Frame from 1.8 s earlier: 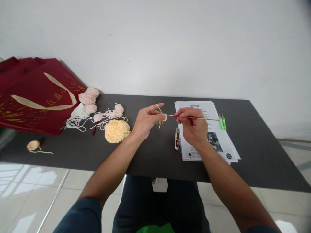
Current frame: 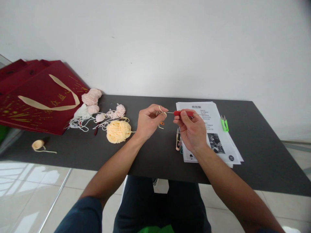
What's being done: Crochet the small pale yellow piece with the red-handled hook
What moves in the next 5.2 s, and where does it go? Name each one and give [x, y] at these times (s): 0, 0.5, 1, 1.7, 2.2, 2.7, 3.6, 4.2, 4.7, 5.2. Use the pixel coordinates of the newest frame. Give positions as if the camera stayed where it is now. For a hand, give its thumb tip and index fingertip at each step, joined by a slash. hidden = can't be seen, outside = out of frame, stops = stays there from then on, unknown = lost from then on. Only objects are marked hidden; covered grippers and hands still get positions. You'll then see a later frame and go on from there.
red-handled crochet hook: [183, 113] [183, 114] [175, 125] [186, 114] [191, 114] [189, 117] [182, 114] [178, 115] [179, 114] [177, 115]
small pale yellow crochet piece: [164, 115] [164, 114] [164, 113] [166, 116] [163, 116] [158, 120] [165, 118] [167, 120] [166, 117] [167, 120]
left hand: [168, 115]/[167, 111] [168, 114]/[165, 101] [165, 109]/[161, 100] [168, 116]/[166, 103] [165, 114]/[164, 102] [160, 118]/[165, 108] [171, 117]/[169, 111] [173, 121]/[173, 111] [171, 116]/[170, 112] [172, 120]/[173, 114]
right hand: [183, 110]/[182, 111] [182, 110]/[182, 111] [168, 128]/[169, 121] [184, 114]/[186, 112] [187, 114]/[190, 113] [184, 117]/[187, 117] [182, 111]/[181, 111] [178, 111]/[176, 115] stops

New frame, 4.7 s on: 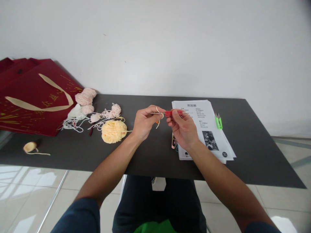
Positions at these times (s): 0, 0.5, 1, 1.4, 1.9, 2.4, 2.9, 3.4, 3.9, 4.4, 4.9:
red-handled crochet hook: [173, 113] [171, 114] [167, 113] [164, 111] [159, 101] [160, 99] [167, 113] [170, 114] [170, 113] [168, 113] [173, 120]
small pale yellow crochet piece: [160, 116] [162, 119] [159, 120] [157, 117] [156, 115] [159, 115] [160, 115] [161, 115] [161, 115] [162, 117] [166, 125]
orange stitch marker: hidden hidden hidden hidden [156, 122] [161, 122] [165, 114] [170, 112] hidden hidden hidden
left hand: [165, 115]/[164, 111] [167, 119]/[168, 112] [162, 122]/[165, 113] [161, 118]/[162, 111] [159, 114]/[159, 108] [161, 115]/[162, 109] [163, 114]/[163, 112] [165, 115]/[162, 109] [165, 115]/[162, 109] [166, 118]/[165, 108] [170, 129]/[171, 122]
right hand: [173, 110]/[171, 112] [172, 110]/[170, 113] [167, 107]/[166, 114] [163, 106]/[164, 109] [160, 116]/[161, 118] [163, 123]/[159, 125] [166, 113]/[167, 114] [169, 111]/[170, 111] [173, 120]/[171, 120] [173, 119]/[172, 120] [174, 121]/[173, 121]

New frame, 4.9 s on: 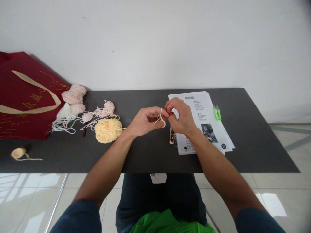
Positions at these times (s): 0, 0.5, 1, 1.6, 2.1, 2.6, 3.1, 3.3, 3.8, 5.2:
red-handled crochet hook: [170, 115] [156, 97] [148, 95] [148, 96] [147, 96] [149, 97] [150, 98] [150, 98] stops
small pale yellow crochet piece: [162, 121] [157, 112] [156, 111] [156, 111] [156, 111] [157, 112] stops
left hand: [167, 125]/[168, 117] [163, 114]/[160, 107] [161, 111]/[157, 107] [160, 111]/[157, 108] [159, 111]/[157, 108] [160, 113]/[159, 109] stops
right hand: [171, 116]/[170, 116] [164, 111]/[162, 110] [160, 109]/[161, 109] [157, 112]/[162, 109] [156, 112]/[162, 110] [158, 115]/[164, 113] [157, 114]/[165, 113] [158, 113]/[166, 113] [157, 115]/[165, 113] [162, 106]/[164, 110]

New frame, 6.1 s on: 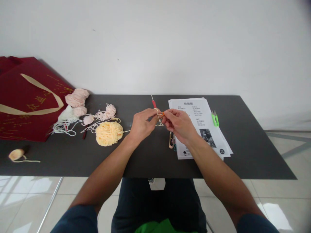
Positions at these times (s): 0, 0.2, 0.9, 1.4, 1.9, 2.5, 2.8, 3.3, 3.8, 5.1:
red-handled crochet hook: [155, 106] [155, 105] [156, 104] [162, 110] [169, 110] [170, 111] [169, 113] [172, 112] [170, 113] [181, 111]
small pale yellow crochet piece: [159, 116] [159, 116] [158, 115] [160, 122] [158, 119] [153, 114] [155, 115] [157, 116] [158, 116] [154, 113]
orange stitch marker: [162, 114] [162, 114] [162, 114] [165, 121] [164, 119] [157, 113] [158, 115] hidden hidden [157, 112]
left hand: [159, 115]/[162, 117] [158, 115]/[162, 117] [161, 114]/[160, 111] [164, 120]/[163, 119] [164, 119]/[163, 109] [157, 113]/[154, 101] [157, 114]/[152, 97] [160, 113]/[156, 101] [161, 115]/[157, 102] [157, 113]/[152, 101]
right hand: [162, 111]/[165, 118] [162, 111]/[164, 117] [161, 112]/[165, 119] [165, 108]/[160, 114] [167, 109]/[168, 112] [167, 109]/[170, 108] [162, 114]/[168, 111] [164, 112]/[170, 110] [161, 114]/[168, 111] [171, 110]/[177, 110]

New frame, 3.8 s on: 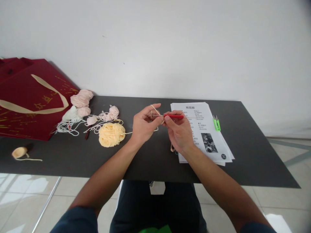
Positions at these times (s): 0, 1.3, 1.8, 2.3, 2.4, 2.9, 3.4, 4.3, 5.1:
red-handled crochet hook: [173, 116] [184, 115] [185, 116] [178, 114] [177, 115] [176, 116] [176, 116] [183, 115] [184, 120]
right hand: [165, 117]/[171, 115] [175, 114]/[181, 114] [174, 115]/[180, 115] [171, 111]/[172, 114] [170, 111]/[171, 114] [168, 114]/[170, 114] [167, 115]/[169, 114] [173, 115]/[177, 114] [171, 119]/[176, 118]

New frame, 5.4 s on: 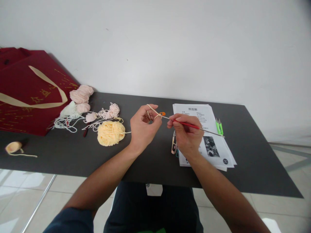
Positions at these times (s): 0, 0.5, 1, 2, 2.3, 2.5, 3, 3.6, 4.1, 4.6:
red-handled crochet hook: [187, 125] [180, 134] [177, 129] [189, 117] [190, 119] [186, 116] [182, 116] [180, 118] [177, 123] [185, 116]
small pale yellow crochet piece: [159, 116] [158, 115] [160, 113] [160, 119] [158, 123] [159, 121] [158, 116] [161, 115] [159, 115] [162, 118]
orange stitch marker: [163, 114] [161, 112] [163, 111] [164, 117] [163, 122] [164, 121] [163, 117] [165, 118] [163, 115] [167, 120]
left hand: [161, 116]/[157, 107] [160, 114]/[154, 108] [162, 112]/[157, 100] [162, 119]/[163, 104] [161, 122]/[163, 109] [163, 121]/[163, 113] [163, 115]/[162, 113] [165, 115]/[161, 104] [162, 112]/[159, 102] [165, 118]/[163, 104]
right hand: [173, 122]/[178, 121] [166, 129]/[168, 125] [166, 126]/[167, 122] [177, 116]/[181, 116] [175, 119]/[180, 118] [178, 116]/[181, 115] [174, 114]/[176, 113] [170, 117]/[173, 115] [168, 122]/[169, 116] [177, 116]/[178, 114]

